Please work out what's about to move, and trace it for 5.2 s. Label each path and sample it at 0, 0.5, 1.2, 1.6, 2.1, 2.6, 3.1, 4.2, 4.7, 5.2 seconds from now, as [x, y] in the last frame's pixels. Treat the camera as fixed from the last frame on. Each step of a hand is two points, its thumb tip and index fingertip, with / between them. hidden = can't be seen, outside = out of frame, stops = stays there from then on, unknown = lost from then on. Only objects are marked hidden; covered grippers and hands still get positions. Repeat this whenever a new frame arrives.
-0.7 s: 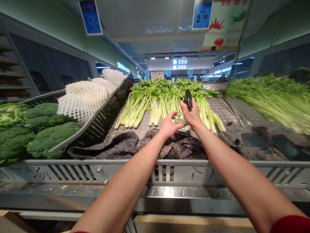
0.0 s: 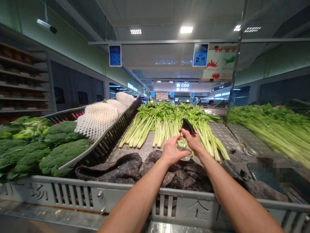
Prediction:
clear spray bottle with black nozzle: [186, 141] [185, 142] [199, 142] [212, 146] [205, 143] [212, 154] [219, 154] [194, 149] [176, 148] [159, 151]
left hand: [190, 153]/[183, 136] [190, 153]/[184, 137] [199, 155]/[190, 140] [214, 164]/[201, 145] [207, 160]/[195, 142] [209, 167]/[199, 147] [216, 168]/[206, 148] [192, 165]/[181, 144] [174, 162]/[166, 143] [160, 166]/[152, 146]
right hand: [183, 129]/[180, 129] [182, 130]/[179, 129] [197, 129]/[196, 130] [209, 134]/[209, 132] [205, 130]/[204, 131] [211, 136]/[209, 134] [217, 134]/[215, 134] [190, 132]/[190, 133] [173, 131]/[172, 133] [156, 133]/[157, 135]

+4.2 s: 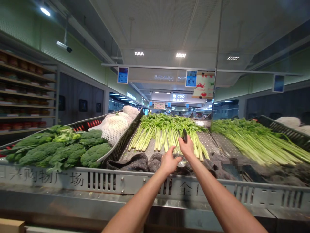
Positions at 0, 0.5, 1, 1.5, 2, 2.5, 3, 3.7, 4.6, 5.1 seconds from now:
clear spray bottle with black nozzle: [183, 149] [172, 148] [162, 150] [159, 142] [162, 139] [172, 142] [184, 142] [199, 148] [201, 145] [197, 143]
left hand: [181, 158]/[175, 146] [171, 156]/[166, 146] [163, 158]/[157, 147] [158, 151]/[153, 140] [163, 150]/[157, 138] [172, 151]/[166, 139] [184, 153]/[178, 141] [199, 158]/[191, 148] [202, 155]/[193, 144] [201, 157]/[192, 145]
right hand: [181, 138]/[181, 139] [170, 137]/[170, 139] [160, 138]/[160, 140] [156, 131]/[156, 132] [161, 129]/[161, 130] [170, 130]/[170, 131] [182, 132]/[182, 133] [197, 138]/[197, 139] [201, 134]/[202, 133] [197, 134]/[199, 131]

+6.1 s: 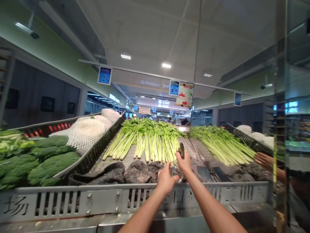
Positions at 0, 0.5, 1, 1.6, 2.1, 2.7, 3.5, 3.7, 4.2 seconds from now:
clear spray bottle with black nozzle: [179, 164] [175, 164] [173, 163] [175, 160] [177, 158] [176, 139] [167, 133] [164, 137] [163, 139]
left hand: [178, 177]/[171, 162] [174, 177]/[167, 162] [170, 176]/[166, 163] [169, 173]/[166, 164] [177, 168]/[170, 157] [177, 148]/[170, 140] [168, 140]/[162, 135] [165, 144]/[159, 138] [164, 146]/[158, 142]
right hand: [177, 152]/[177, 150] [174, 152]/[173, 150] [173, 151]/[173, 150] [175, 149]/[176, 147] [176, 147]/[176, 146] [175, 130]/[175, 131] [164, 125]/[165, 126] [163, 128]/[164, 129] [162, 130]/[162, 131]

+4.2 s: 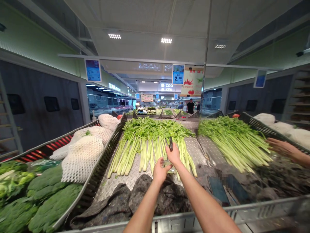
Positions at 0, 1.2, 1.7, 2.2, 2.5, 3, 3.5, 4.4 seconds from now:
clear spray bottle with black nozzle: [169, 156] [178, 152] [175, 153] [168, 152] [166, 153] [164, 153] [161, 153] [153, 156]
left hand: [171, 165]/[164, 157] [179, 162]/[171, 152] [177, 164]/[170, 154] [170, 163]/[163, 153] [169, 164]/[162, 153] [166, 165]/[160, 153] [163, 165]/[157, 154] [154, 168]/[148, 155]
right hand: [167, 146]/[168, 145] [177, 143]/[178, 141] [174, 144]/[174, 141] [166, 145]/[167, 140] [164, 146]/[165, 141] [162, 146]/[163, 140] [160, 146]/[161, 141] [151, 147]/[152, 144]

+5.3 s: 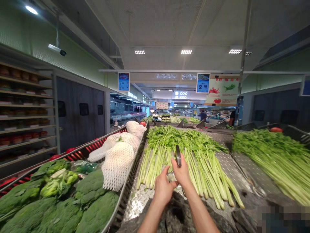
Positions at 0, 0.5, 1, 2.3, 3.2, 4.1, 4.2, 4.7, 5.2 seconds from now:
clear spray bottle with black nozzle: [175, 167] [170, 163] [165, 163] [160, 169] [165, 172] [181, 169] [183, 169] [191, 169] [197, 169]
left hand: [176, 182]/[169, 166] [172, 177]/[164, 163] [167, 176]/[159, 162] [164, 162]/[156, 152] [169, 166]/[166, 159] [185, 164]/[183, 161] [186, 164]/[185, 161] [195, 164]/[192, 158] [200, 165]/[197, 157]
right hand: [173, 158]/[174, 153] [168, 155]/[169, 151] [162, 154]/[163, 150] [165, 168]/[158, 167] [170, 171]/[164, 167] [187, 169]/[180, 165] [189, 168]/[182, 166] [198, 168]/[190, 165] [203, 169]/[195, 167]

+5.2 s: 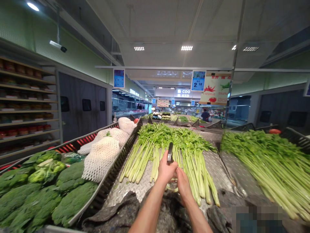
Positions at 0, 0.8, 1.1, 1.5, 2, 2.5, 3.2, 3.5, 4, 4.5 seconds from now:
clear spray bottle with black nozzle: [171, 166] [185, 169] [190, 171] [198, 173] [208, 177] [202, 175] [179, 169] [171, 168] [161, 167] [154, 166]
left hand: [174, 163]/[173, 155] [187, 165]/[185, 155] [192, 166]/[191, 158] [200, 169]/[196, 157] [211, 174]/[208, 162] [204, 171]/[200, 158] [181, 165]/[177, 153] [174, 163]/[170, 153] [163, 162]/[161, 152] [156, 162]/[153, 151]
right hand: [176, 166]/[172, 164] [190, 168]/[184, 166] [196, 171]/[189, 168] [203, 173]/[196, 170] [214, 178]/[205, 174] [206, 175]/[198, 172] [183, 167]/[177, 166] [176, 166]/[169, 166] [165, 165]/[159, 167] [159, 165]/[153, 168]

